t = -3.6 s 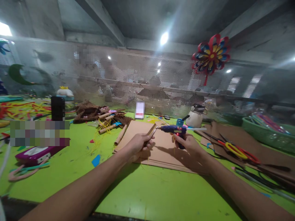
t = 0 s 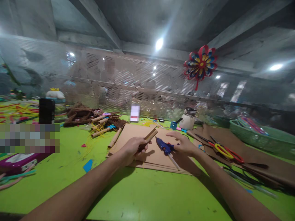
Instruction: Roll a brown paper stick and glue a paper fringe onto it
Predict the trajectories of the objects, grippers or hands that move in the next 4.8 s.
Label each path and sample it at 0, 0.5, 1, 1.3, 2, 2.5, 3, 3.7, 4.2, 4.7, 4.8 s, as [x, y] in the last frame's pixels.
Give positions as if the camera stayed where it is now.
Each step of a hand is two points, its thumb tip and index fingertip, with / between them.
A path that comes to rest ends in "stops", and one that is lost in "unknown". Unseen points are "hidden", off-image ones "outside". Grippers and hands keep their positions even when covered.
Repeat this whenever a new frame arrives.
brown folded paper stick: [149, 136] [159, 144] [159, 142] [159, 143] [159, 143] [159, 145] [157, 146] [158, 146] [156, 146] [156, 144] [156, 141]
thin yellow string: hidden hidden hidden [151, 165] hidden hidden hidden hidden [152, 170] [152, 171] [151, 175]
left hand: [148, 142]/[151, 144] [158, 147]/[161, 150] [156, 148]/[159, 151] [158, 142]/[159, 151] [159, 146]/[157, 153] [159, 147]/[157, 154] [160, 146]/[157, 153] [160, 148]/[157, 154] [159, 148]/[157, 153] [159, 147]/[158, 150] [157, 146]/[156, 149]
right hand: [173, 145]/[166, 136] [159, 135]/[162, 132] [159, 139]/[162, 131] [161, 138]/[161, 132] [164, 136]/[160, 136] [162, 138]/[162, 141] [158, 142]/[160, 136] [159, 140]/[160, 138] [159, 142]/[159, 135] [162, 138]/[159, 135] [167, 133]/[163, 135]

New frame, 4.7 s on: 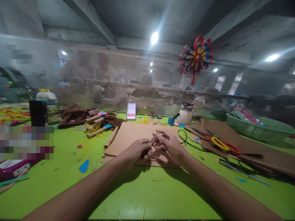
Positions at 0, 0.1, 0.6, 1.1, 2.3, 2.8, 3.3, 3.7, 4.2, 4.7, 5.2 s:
brown folded paper stick: [152, 141] [152, 138] [153, 139] [153, 157] [140, 129] [149, 142] [144, 139] [142, 140] stops
thin yellow string: [147, 169] [146, 173] [148, 177] [148, 185] [147, 163] [166, 173] [162, 185] stops
left hand: [155, 144]/[153, 148] [152, 143]/[152, 146] [153, 143]/[155, 149] [158, 147]/[162, 152] [138, 125]/[142, 127] [150, 137]/[154, 143] [146, 135]/[150, 139] [143, 136]/[147, 139] [141, 135]/[144, 138] stops
right hand: [157, 136]/[155, 132] [162, 130]/[159, 132] [160, 132]/[158, 131] [156, 140]/[153, 138] [142, 158]/[147, 170] [155, 150]/[157, 156] [159, 150]/[154, 150] [165, 139]/[161, 141] [168, 145]/[163, 139] [167, 147]/[166, 143] [169, 140]/[167, 146]

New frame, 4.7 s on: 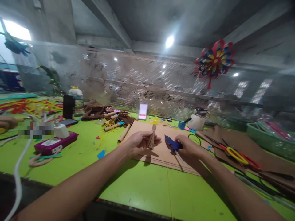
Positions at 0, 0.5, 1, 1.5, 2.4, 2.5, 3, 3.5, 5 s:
blue hot glue gun: [173, 144] [175, 135] [172, 137] [170, 140] [172, 137] stops
right hand: [176, 149]/[176, 145] [181, 140]/[178, 147] [176, 143]/[175, 150] [175, 146]/[175, 152] [177, 142]/[177, 148] stops

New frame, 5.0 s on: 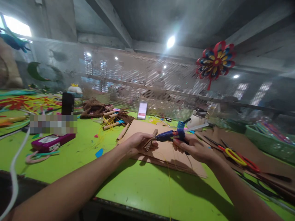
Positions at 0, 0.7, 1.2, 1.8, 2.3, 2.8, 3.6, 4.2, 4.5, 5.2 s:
blue hot glue gun: [172, 136] [171, 137] [171, 137] [169, 140] [170, 138] [168, 141] [167, 143] [171, 137] [167, 143] [171, 136]
right hand: [175, 142]/[177, 149] [175, 143]/[176, 150] [174, 144]/[177, 151] [173, 145]/[178, 153] [173, 144]/[179, 152] [171, 146]/[176, 156] [171, 148]/[176, 159] [173, 141]/[177, 152] [172, 146]/[174, 158] [173, 140]/[175, 150]

